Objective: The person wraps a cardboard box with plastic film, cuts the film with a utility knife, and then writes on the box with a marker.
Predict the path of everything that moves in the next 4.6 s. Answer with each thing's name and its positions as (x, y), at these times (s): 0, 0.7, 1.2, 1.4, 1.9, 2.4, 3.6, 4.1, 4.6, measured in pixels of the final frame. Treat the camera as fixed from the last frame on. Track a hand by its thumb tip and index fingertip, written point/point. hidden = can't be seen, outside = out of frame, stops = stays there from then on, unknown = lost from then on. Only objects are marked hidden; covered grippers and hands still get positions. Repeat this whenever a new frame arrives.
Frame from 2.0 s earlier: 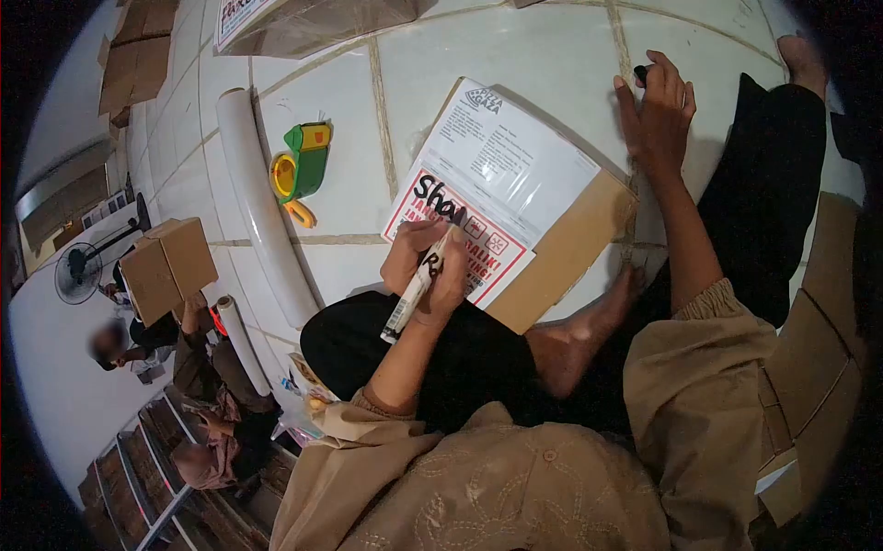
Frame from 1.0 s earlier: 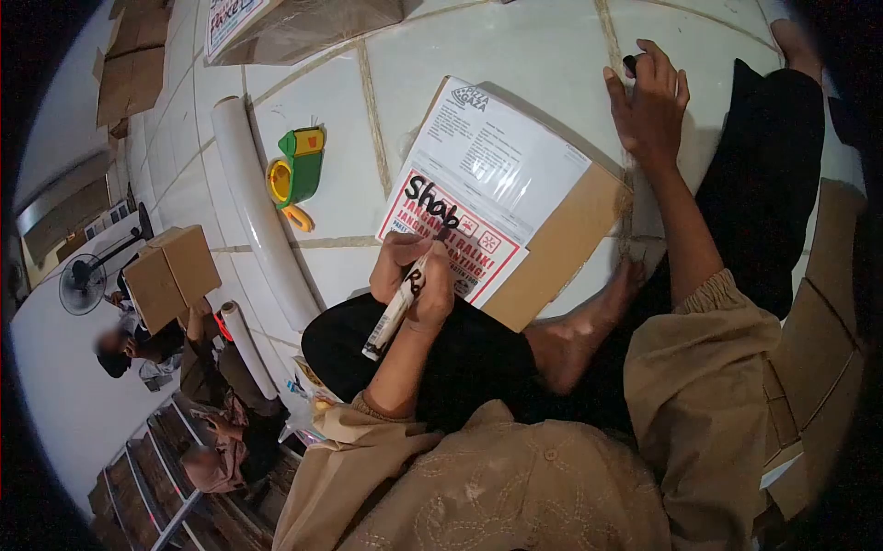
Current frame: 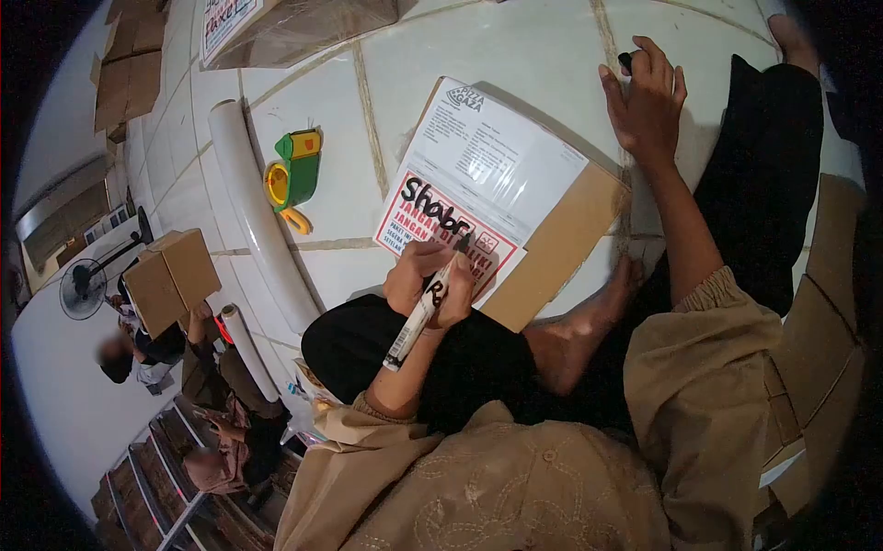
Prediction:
white marker pen: (425, 304) (440, 309) (448, 312) (441, 315) (442, 325) (386, 301) (469, 334) (468, 333) (481, 335)
left hand: (459, 253)/(447, 251) (480, 254)/(459, 255) (487, 255)/(469, 255) (479, 257)/(465, 260) (483, 269)/(472, 270) (423, 271)/(419, 263) (499, 280)/(485, 273) (499, 281)/(483, 278) (511, 275)/(498, 277)

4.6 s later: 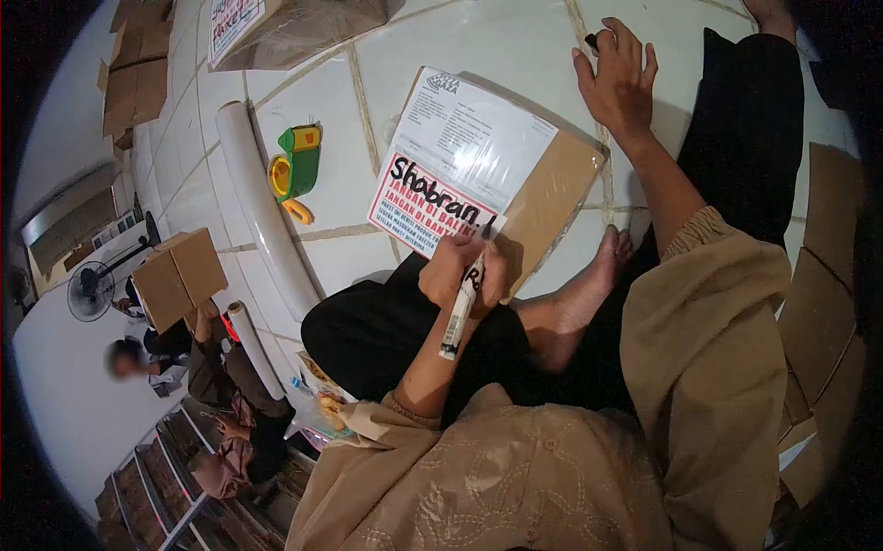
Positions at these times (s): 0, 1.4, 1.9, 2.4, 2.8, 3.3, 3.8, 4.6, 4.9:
white marker pen: (465, 299) (461, 306) (463, 299) (448, 306) (474, 309) (476, 307) (476, 306) (484, 303) (476, 312)
left hand: (492, 241)/(479, 242) (496, 255)/(481, 252) (500, 251)/(484, 245) (475, 254)/(461, 255) (506, 252)/(490, 250) (507, 250)/(493, 249) (507, 249)/(493, 249) (513, 245)/(501, 245) (508, 254)/(492, 258)

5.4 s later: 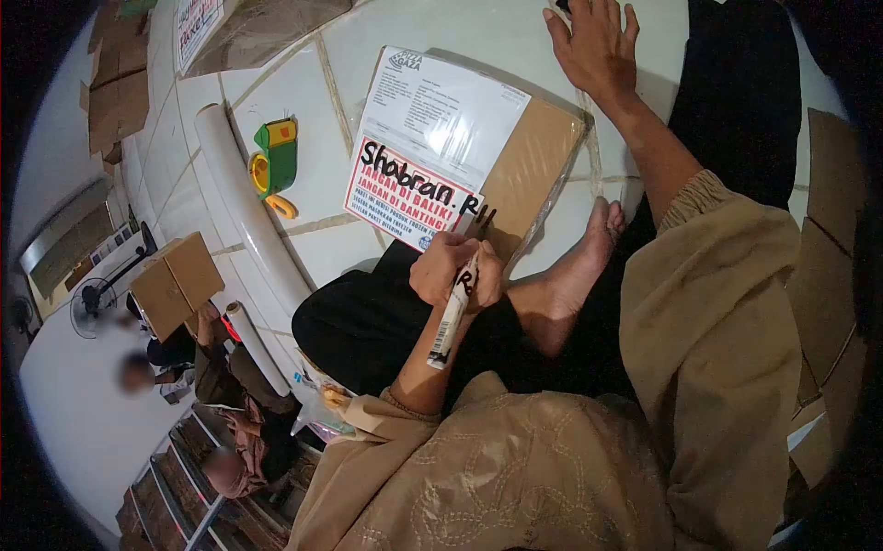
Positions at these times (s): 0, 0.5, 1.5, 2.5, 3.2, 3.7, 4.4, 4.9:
white marker pen: (457, 300) (467, 294) (475, 304) (460, 288) (318, 293) (322, 258) (341, 244) (334, 260)
left hand: (483, 238)/(470, 242) (494, 230)/(477, 237) (506, 246)/(494, 242) (503, 241)/(489, 233) (333, 250)/(325, 253) (339, 214)/(329, 216) (352, 197)/(347, 197) (346, 211)/(345, 218)

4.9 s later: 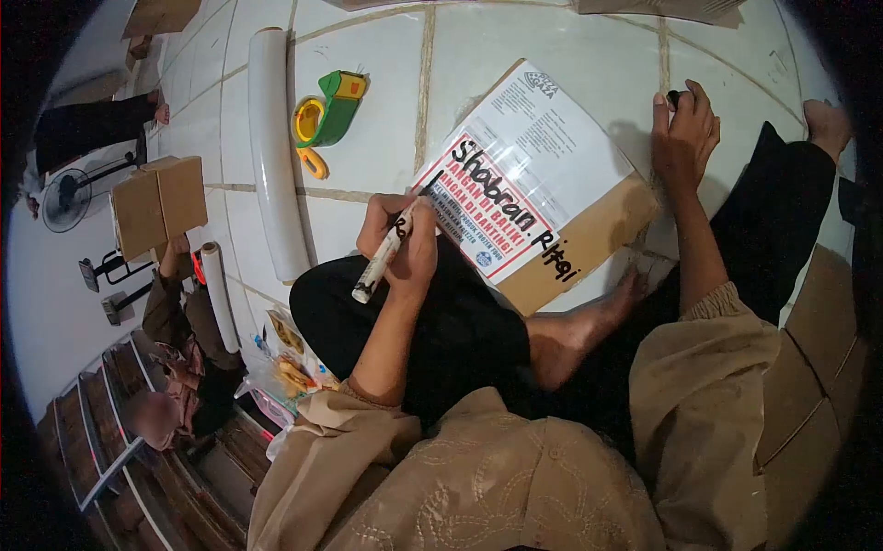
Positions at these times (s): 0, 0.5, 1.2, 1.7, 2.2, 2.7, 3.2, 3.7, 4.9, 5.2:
white marker pen: (390, 245) (407, 245) (413, 256) (416, 270) (426, 280) (428, 282) (443, 294) (437, 298) (486, 350) (373, 281)
black marker cap: (673, 98) (674, 98) (674, 98) (673, 97) (673, 97) (672, 96) (673, 97) (673, 96) (674, 98) (717, 104)
left hand: (423, 200)/(417, 206) (441, 200)/(431, 201) (447, 209)/(437, 212) (449, 219)/(439, 222) (468, 231)/(457, 234) (465, 230)/(452, 233) (486, 246)/(470, 245) (474, 250)/(462, 251) (517, 307)/(513, 310) (382, 247)/(408, 259)
right hand: (662, 98)/(675, 101) (662, 97)/(675, 99) (662, 97)/(675, 102) (661, 100)/(676, 100) (661, 99)/(675, 100) (660, 98)/(677, 97) (660, 99)/(676, 95) (661, 99)/(677, 95) (665, 101)/(679, 95) (712, 103)/(694, 89)

